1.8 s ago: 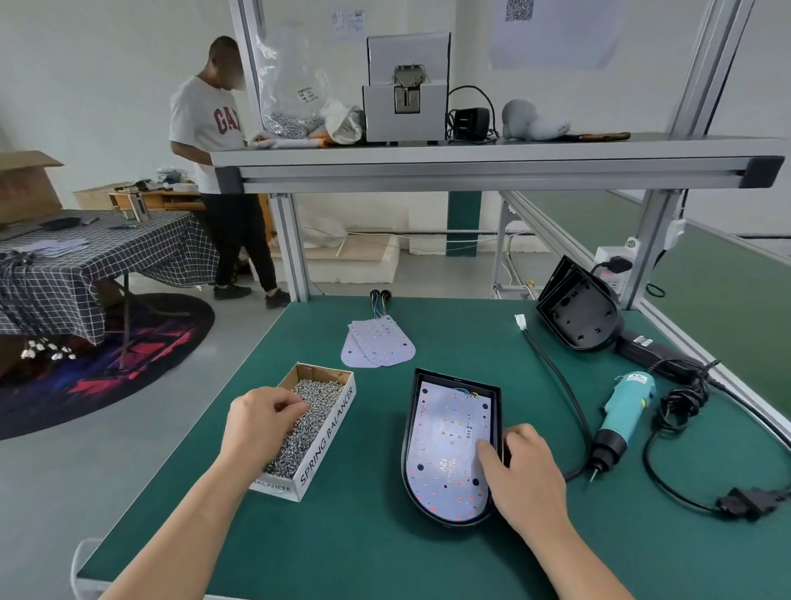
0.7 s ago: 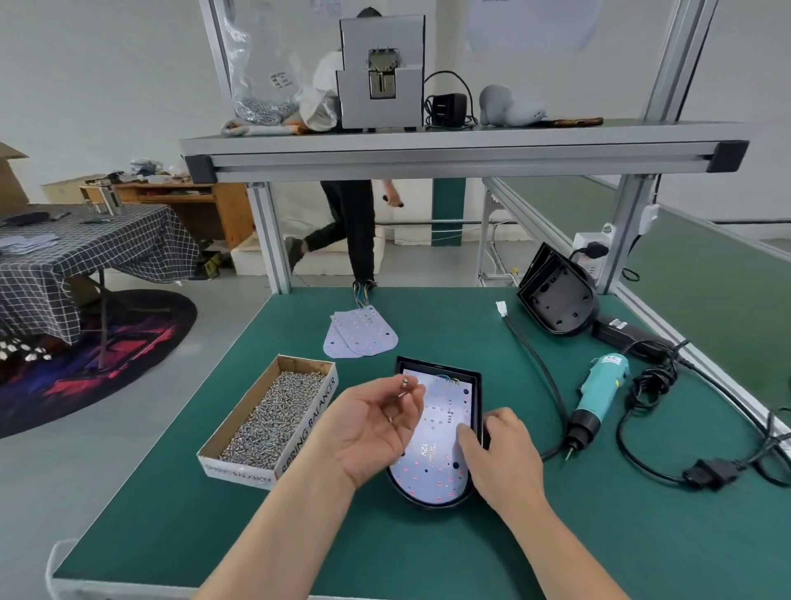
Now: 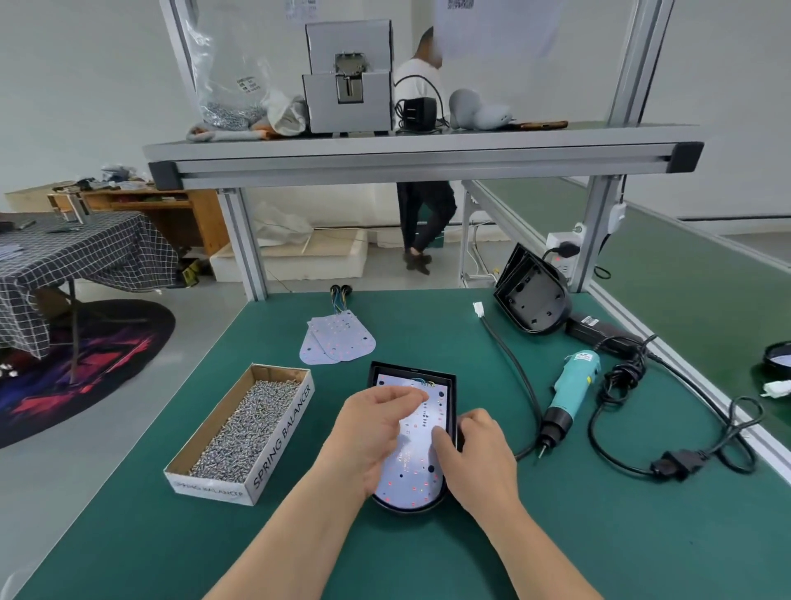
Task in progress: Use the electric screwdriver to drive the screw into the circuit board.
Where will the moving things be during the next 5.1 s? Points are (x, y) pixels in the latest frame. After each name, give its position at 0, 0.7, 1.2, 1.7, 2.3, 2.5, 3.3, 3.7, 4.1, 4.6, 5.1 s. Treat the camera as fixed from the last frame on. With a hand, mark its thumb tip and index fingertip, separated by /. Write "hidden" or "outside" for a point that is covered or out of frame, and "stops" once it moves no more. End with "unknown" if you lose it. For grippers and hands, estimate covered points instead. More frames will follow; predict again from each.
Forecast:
black casing with white circuit board: (413, 438) (413, 438) (413, 438) (413, 438) (413, 438) (413, 438) (413, 438) (423, 434) (422, 433) (419, 426) (420, 418)
teal electric screwdriver: (569, 395) (564, 388) (570, 371) (515, 328) (500, 324) (503, 327) (520, 314) (505, 293) (481, 310) (479, 312) (465, 308)
left hand: (419, 397)/(423, 400) (410, 408)/(414, 419) (411, 410)/(411, 405) (411, 410)/(410, 404) (404, 403)/(411, 401) (406, 406)/(410, 405) (413, 402)/(406, 377) (429, 403)/(413, 410) stops
right hand: (439, 425)/(453, 450) (552, 379)/(599, 374) (560, 335)/(550, 342) (493, 302)/(504, 304) (479, 302)/(492, 309) (480, 304)/(492, 313) (495, 294)/(509, 304) (475, 281)/(485, 294) (451, 300)/(462, 318) (450, 304)/(462, 321) (437, 306)/(453, 321)

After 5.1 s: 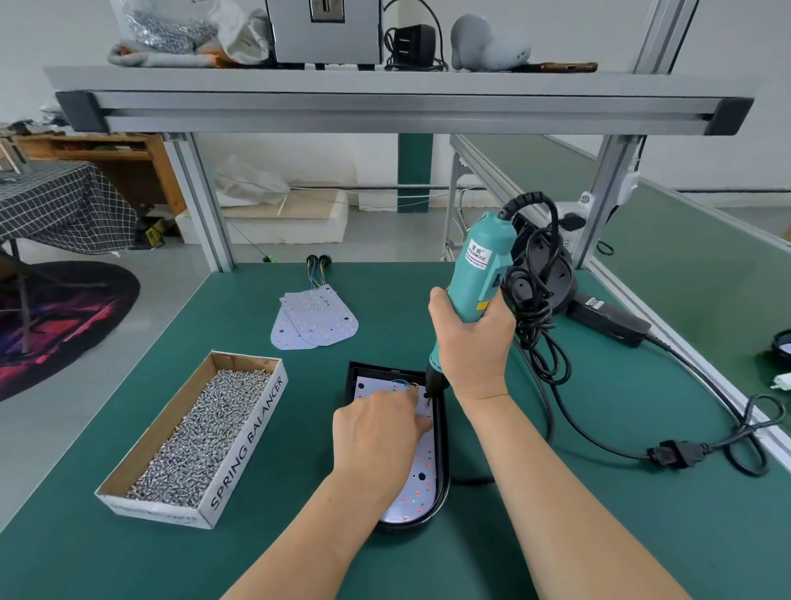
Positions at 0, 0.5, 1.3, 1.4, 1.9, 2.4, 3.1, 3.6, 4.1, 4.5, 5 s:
black casing with white circuit board: (420, 448) (429, 461) (370, 564) stops
teal electric screwdriver: (471, 294) (517, 290) (573, 374) (571, 374) (568, 375) (567, 369) (575, 375) (584, 372) (591, 366) (579, 361) (574, 365)
left hand: (421, 397)/(405, 406) (424, 401)/(407, 403) (381, 434)/(392, 413) (383, 427)/(392, 418) (380, 435)/(391, 429) (382, 447)/(389, 437) (397, 455)/(407, 450) (406, 446)/(413, 439) (361, 429)/(386, 429) (380, 450)/(389, 440) (388, 457)/(394, 442)
right hand: (437, 290)/(456, 310) (475, 275)/(481, 288) (566, 326)/(564, 349) (566, 326)/(562, 351) (561, 325)/(558, 352) (553, 320)/(551, 350) (561, 326)/(559, 356) (573, 325)/(571, 347) (577, 315)/(577, 338) (559, 314)/(556, 344) (555, 316)/(552, 350)

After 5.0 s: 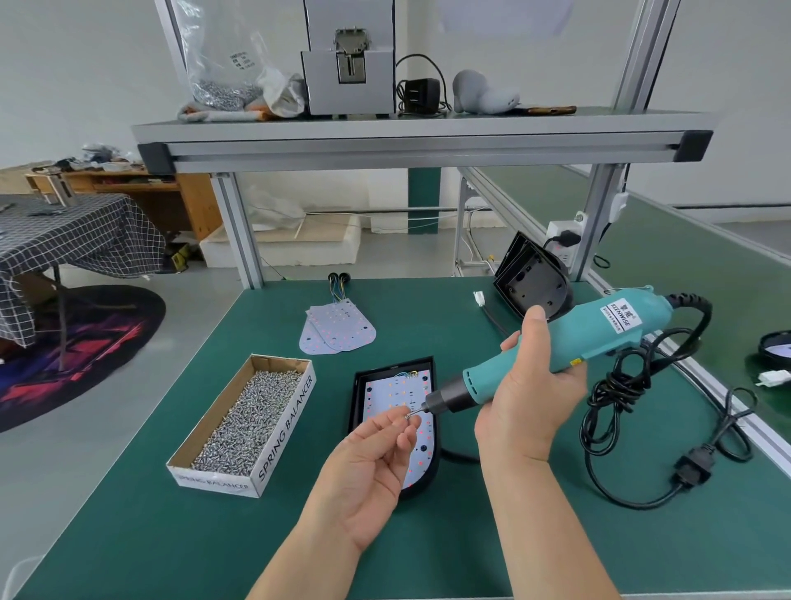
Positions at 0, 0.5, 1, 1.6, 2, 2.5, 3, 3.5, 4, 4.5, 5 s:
black casing with white circuit board: (399, 414) (399, 414) (399, 414) (410, 430) (406, 432) (402, 431) (403, 431) (421, 446) stops
teal electric screwdriver: (552, 348) (562, 347) (561, 345) (502, 331) (469, 348) (452, 349) (452, 350) (527, 355) (543, 377) (557, 380) (559, 379)
small silver screws: (409, 416) (419, 412) hidden hidden hidden hidden hidden hidden hidden (373, 417) (389, 419)
left hand: (407, 430)/(411, 419) (414, 419)/(414, 409) (419, 425)/(401, 396) (401, 419)/(366, 423) (402, 419)/(371, 417) (404, 419)/(379, 422) (404, 417)/(375, 422) (413, 410)/(382, 440) (329, 406)/(338, 399) (378, 409)/(401, 414) (396, 428)/(396, 410)
right hand: (536, 309)/(536, 338) (551, 308)/(550, 326) (548, 306)/(551, 327) (463, 310)/(475, 337) (436, 335)/(451, 365) (417, 335)/(438, 362) (414, 339)/(441, 371) (502, 321)/(505, 340) (542, 344)/(538, 356) (557, 351)/(553, 365) (556, 349)/(553, 363)

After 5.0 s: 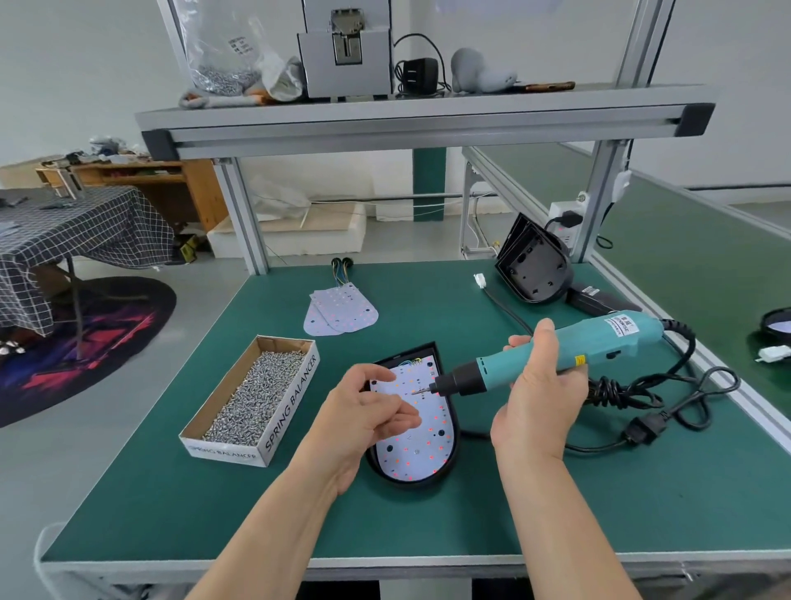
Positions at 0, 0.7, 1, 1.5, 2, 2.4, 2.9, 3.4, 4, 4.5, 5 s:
black casing with white circuit board: (417, 417) (417, 417) (417, 417) (417, 417) (417, 417) (417, 417) (417, 417) (409, 417) (434, 419) stops
teal electric screwdriver: (551, 351) (545, 351) (545, 353) (541, 359) (533, 361) (535, 351) (523, 345) (525, 313) (451, 276) (437, 277) (425, 279)
small silver screws: (388, 392) (411, 395) (411, 393) (413, 394) (412, 396) (406, 391) (404, 391) hidden hidden hidden hidden
left hand: (395, 402)/(395, 385) (406, 404)/(402, 393) (409, 401)/(401, 391) (407, 402)/(404, 394) (408, 401)/(400, 397) (409, 398)/(398, 377) (399, 394)/(401, 395) (377, 390)/(340, 390) (416, 402)/(408, 398) stops
right hand: (548, 322)/(546, 336) (538, 322)/(539, 335) (539, 325)/(539, 338) (539, 333)/(536, 350) (530, 333)/(524, 350) (532, 325)/(529, 340) (522, 320)/(520, 333) (524, 291)/(526, 302) (430, 267)/(440, 281) (415, 271)/(428, 289) (402, 279)/(417, 295)

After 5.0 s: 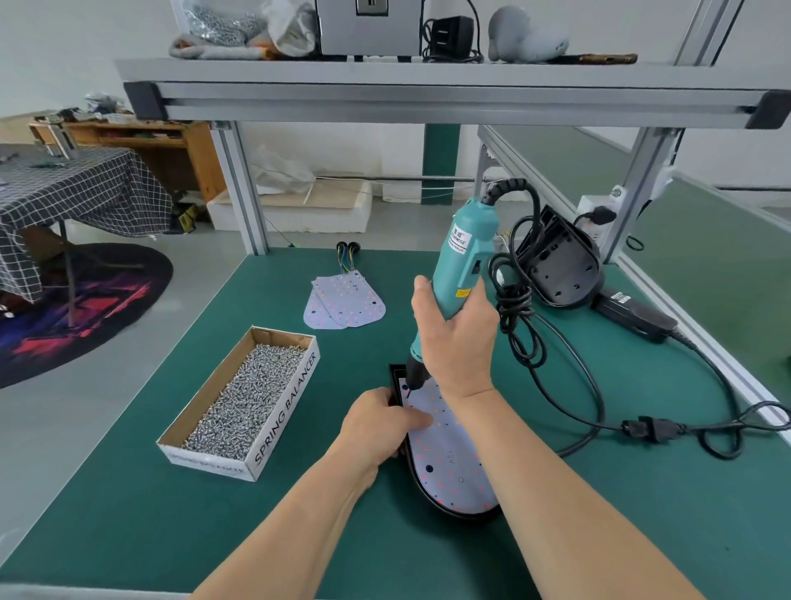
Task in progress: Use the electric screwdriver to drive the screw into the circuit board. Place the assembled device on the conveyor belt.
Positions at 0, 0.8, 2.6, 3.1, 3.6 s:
black casing with white circuit board: (445, 445) (449, 431) (455, 409) (640, 361) hidden
teal electric screwdriver: (454, 285) (651, 254) (687, 397) stops
left hand: (428, 418)/(418, 414) (421, 408)/(416, 403) (409, 362)/(385, 395) (401, 367)/(411, 381) unknown
right hand: (422, 278)/(437, 298) (607, 228)/(629, 239) (459, 434)/(451, 408) (619, 399)/(630, 365) unknown

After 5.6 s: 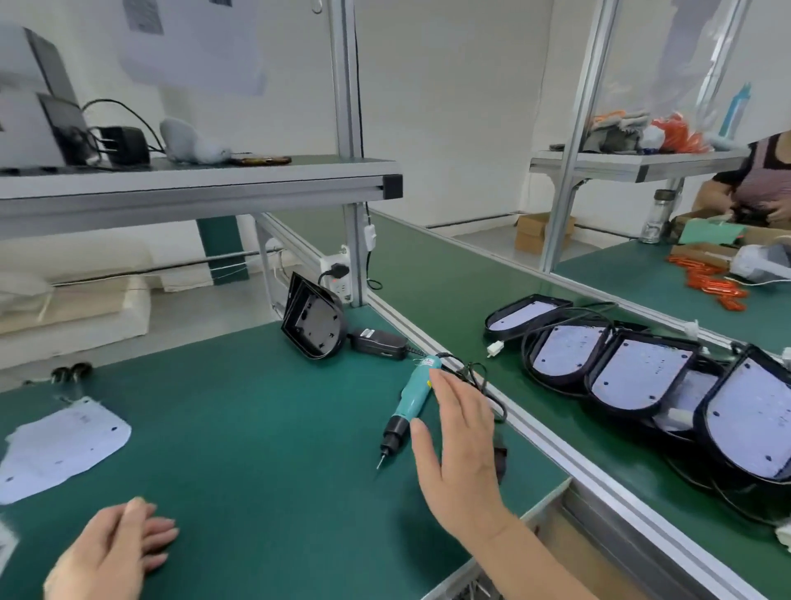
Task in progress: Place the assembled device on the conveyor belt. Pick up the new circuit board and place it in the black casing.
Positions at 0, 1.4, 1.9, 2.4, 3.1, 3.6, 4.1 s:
empty black casing: (311, 320) (311, 320) hidden hidden (222, 458) stops
white circuit board with wires: (72, 443) (72, 443) (72, 443) (72, 443) (72, 443) (110, 438) (87, 421)

